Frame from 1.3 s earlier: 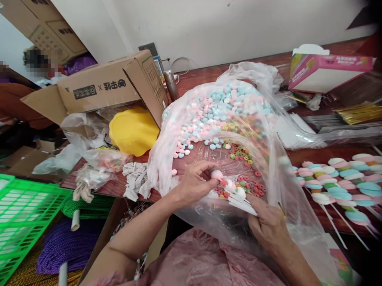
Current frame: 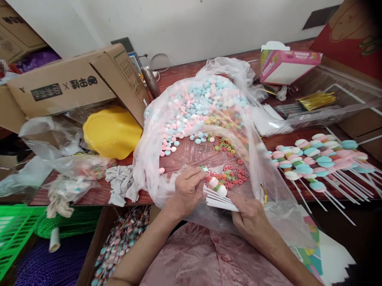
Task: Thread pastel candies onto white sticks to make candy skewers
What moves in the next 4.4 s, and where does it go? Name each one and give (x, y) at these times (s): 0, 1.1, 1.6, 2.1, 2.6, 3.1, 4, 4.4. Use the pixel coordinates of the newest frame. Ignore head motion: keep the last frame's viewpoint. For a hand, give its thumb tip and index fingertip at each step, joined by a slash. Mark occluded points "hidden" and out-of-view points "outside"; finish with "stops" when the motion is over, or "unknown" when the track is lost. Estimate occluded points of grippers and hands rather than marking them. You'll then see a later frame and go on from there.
bundle of white sticks: (222, 203) (241, 196) (248, 193) (254, 191) (239, 193) (250, 190) (249, 196) (243, 186)
skewer with white and pastel candies: (217, 187) (233, 177) hidden hidden hidden hidden hidden hidden
pink and blue macaron candy: (205, 172) (221, 170) hidden hidden hidden hidden hidden hidden
pink macaron candy: hidden hidden hidden hidden hidden hidden (163, 154) (181, 159)
left hand: (203, 177)/(210, 176) (215, 174)/(217, 164) (191, 177)/(192, 170) (168, 158)/(172, 156) (176, 155)/(182, 145) (158, 176)/(160, 177) (162, 154)/(167, 154) (185, 161)/(185, 153)
right hand: (238, 206)/(220, 196) (257, 200)/(240, 193) unknown

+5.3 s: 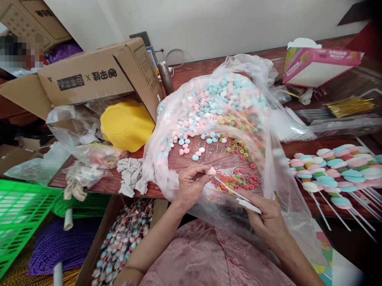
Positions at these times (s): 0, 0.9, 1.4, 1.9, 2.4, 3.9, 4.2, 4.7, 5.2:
bundle of white sticks: (249, 206) (305, 189) (277, 191) (246, 203) (247, 204) (264, 195) (264, 193) (263, 195) (264, 199)
white skewer stick: (230, 189) (266, 178) (255, 181) (238, 188) (236, 187) (245, 184) stops
pink macaron candy: (211, 171) (265, 178) (255, 181) (237, 188) (235, 187) (245, 184) stops
red candy ring: hidden hidden hidden (224, 171) (222, 176) (242, 180) stops
left hand: (216, 175)/(213, 170) (238, 156)/(241, 156) (239, 157)/(237, 157) (228, 172)/(222, 169) (224, 176)/(220, 172) (180, 150)/(183, 153) (183, 143)/(186, 144) (183, 154)/(186, 156) (185, 152)/(188, 155)
right hand: (248, 205)/(230, 193) (265, 185)/(257, 184) (260, 190)/(251, 184) (255, 204)/(241, 190) (251, 205)/(238, 190) (249, 194)/(246, 189) (250, 194)/(246, 190) (251, 195)/(247, 190) (253, 198)/(248, 191)

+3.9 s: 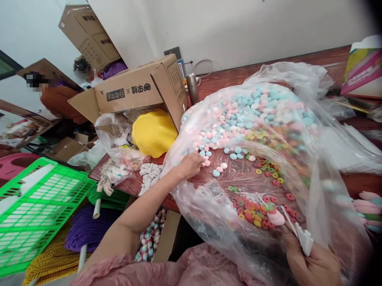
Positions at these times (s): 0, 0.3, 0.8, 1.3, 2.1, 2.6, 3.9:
bundle of white sticks: (305, 240) (305, 238) (303, 239) (305, 245) (289, 265) (274, 249) (337, 249)
white skewer stick: (276, 218) (277, 217) (277, 217) (279, 220) (266, 231) (262, 226) (293, 220)
pink macaron candy: (276, 218) (277, 217) (277, 217) (279, 220) (266, 232) (262, 226) (293, 220)
red candy ring: (272, 211) (273, 211) (273, 212) (275, 214) (260, 225) (255, 220) (288, 213)
pink macaron candy: hidden hidden (205, 164) (206, 165) (239, 202) (243, 207) (283, 203)
left hand: (199, 162)/(202, 165) (203, 154)/(206, 156) (202, 167)/(205, 169) (205, 165)/(208, 168) (246, 213)/(237, 194) (244, 213)/(245, 205) unknown
right hand: (282, 232)/(277, 224) (284, 233)/(278, 225) (285, 234)/(279, 225) (288, 239)/(281, 228) (290, 263)/(267, 234) (283, 258)/(260, 231) (296, 233)/(289, 226)

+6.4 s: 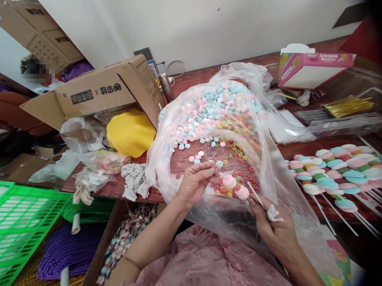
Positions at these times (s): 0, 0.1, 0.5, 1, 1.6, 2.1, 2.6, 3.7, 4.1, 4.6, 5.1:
bundle of white sticks: (273, 214) (270, 216) (255, 216) (248, 219) (251, 211) (261, 210) (263, 215) (316, 208) (282, 208) (253, 214) (264, 216)
white skewer stick: (242, 192) (241, 193) (237, 196) (229, 201) (237, 196) (242, 195) (242, 196) (277, 190) (259, 190) (244, 194) (237, 195)
pink macaron candy: (242, 192) (241, 193) (237, 196) (229, 202) (237, 196) (242, 196) (242, 196) (277, 190) (259, 190) (244, 194) (238, 197)
red candy ring: (238, 188) (236, 190) (232, 192) (226, 196) (232, 192) (237, 193) (237, 193) (274, 185) (255, 186) (240, 190) (234, 194)
pink macaron candy: (229, 182) (228, 183) (224, 187) (221, 189) (227, 188) (229, 187) (229, 189) (267, 179) (249, 180) (233, 186) (227, 191)
red candy ring: (214, 167) (213, 169) (212, 179) (214, 181) (221, 185) (221, 182) (224, 180) (264, 174) (244, 176) (229, 182) (232, 181)
yellow candy ring: hidden hidden hidden hidden hidden hidden hidden hidden (237, 162) (225, 175) (230, 175)
left hand: (216, 172)/(214, 165) (215, 173)/(213, 167) (214, 183)/(211, 177) (215, 183)/(217, 179) (216, 189)/(224, 187) (220, 183)/(220, 180) (226, 181)/(220, 176) (232, 165)/(233, 168) (236, 165)/(235, 167) (228, 178)/(226, 178) (229, 186)/(223, 184)
right hand: (255, 210)/(243, 196) (256, 213)/(243, 198) (256, 215)/(240, 200) (243, 219)/(228, 204) (260, 217)/(242, 202) (258, 211)/(244, 202) (260, 214)/(245, 200) (283, 197)/(276, 198) (270, 203)/(260, 194) (262, 212)/(246, 195) (247, 209)/(237, 198)

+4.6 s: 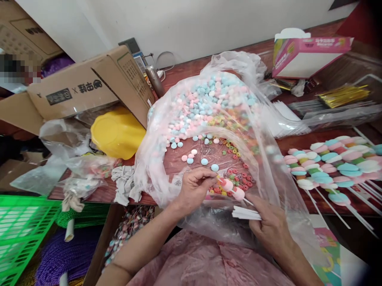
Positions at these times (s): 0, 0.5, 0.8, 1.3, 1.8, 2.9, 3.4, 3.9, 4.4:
bundle of white sticks: (247, 214) (258, 217) (262, 208) (270, 201) (257, 209) (251, 230) (240, 227) (239, 218) (243, 215)
white skewer stick: (238, 193) (230, 197) (236, 194) (244, 190) (237, 193) (231, 204) (226, 204) (220, 200) (224, 200)
pink macaron candy: (238, 193) (232, 197) (236, 194) (244, 191) (237, 193) (231, 204) (226, 204) (221, 200) (224, 199)
red candy ring: (234, 190) (227, 194) (232, 191) (241, 186) (232, 189) (226, 200) (221, 199) (218, 195) (220, 195)
pink macaron candy: (227, 185) (220, 191) (227, 188) (235, 181) (225, 184) (219, 195) (215, 194) (213, 191) (215, 190)
red candy ring: (223, 182) (226, 180) (228, 178) (231, 176) (221, 181) (215, 192) (211, 190) hidden hidden
yellow candy ring: (217, 176) (223, 176) (225, 175) (229, 175) (219, 179) (212, 190) (209, 187) hidden hidden
blue macaron candy: (215, 168) (215, 168) (216, 168) (216, 167) (209, 176) (202, 184) (201, 183) (206, 181) (209, 185)
left hand: (220, 180)/(218, 179) (220, 189)/(215, 186) (230, 179)/(226, 175) (217, 171)/(219, 170) (219, 182)/(214, 173) (209, 191)/(204, 180) (207, 188)/(205, 181) (206, 190)/(215, 187) (207, 188)/(213, 178)
right hand: (256, 211)/(240, 195) (240, 210)/(231, 199) (242, 204)/(235, 204) (250, 200)/(247, 209) (248, 207)/(235, 197) (249, 218)/(231, 204) (246, 224)/(225, 205) (233, 216)/(218, 204) (231, 210)/(220, 204)

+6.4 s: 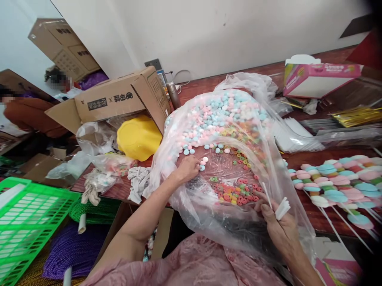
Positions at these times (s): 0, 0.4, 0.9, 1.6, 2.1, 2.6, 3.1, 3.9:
bundle of white sticks: (282, 209) (273, 213) (274, 216) (271, 210) (248, 200) (234, 204) (245, 205) (238, 206)
blue macaron candy: (202, 168) (209, 168) (213, 184) (228, 199) (217, 194) (207, 185) (205, 189) (205, 189)
left hand: (200, 167)/(200, 171) (206, 171)/(207, 171) (218, 191)/(213, 186) (238, 208)/(241, 197) (225, 197)/(226, 191) (216, 192)/(209, 181) (215, 194)/(209, 186) (213, 195)/(211, 187)
right hand: (262, 205)/(254, 196) (258, 208)/(252, 199) (252, 207)/(246, 199) (236, 200)/(231, 198) (237, 205)/(227, 195) (233, 213)/(236, 229) (234, 214)/(238, 231) (241, 216)/(231, 210)

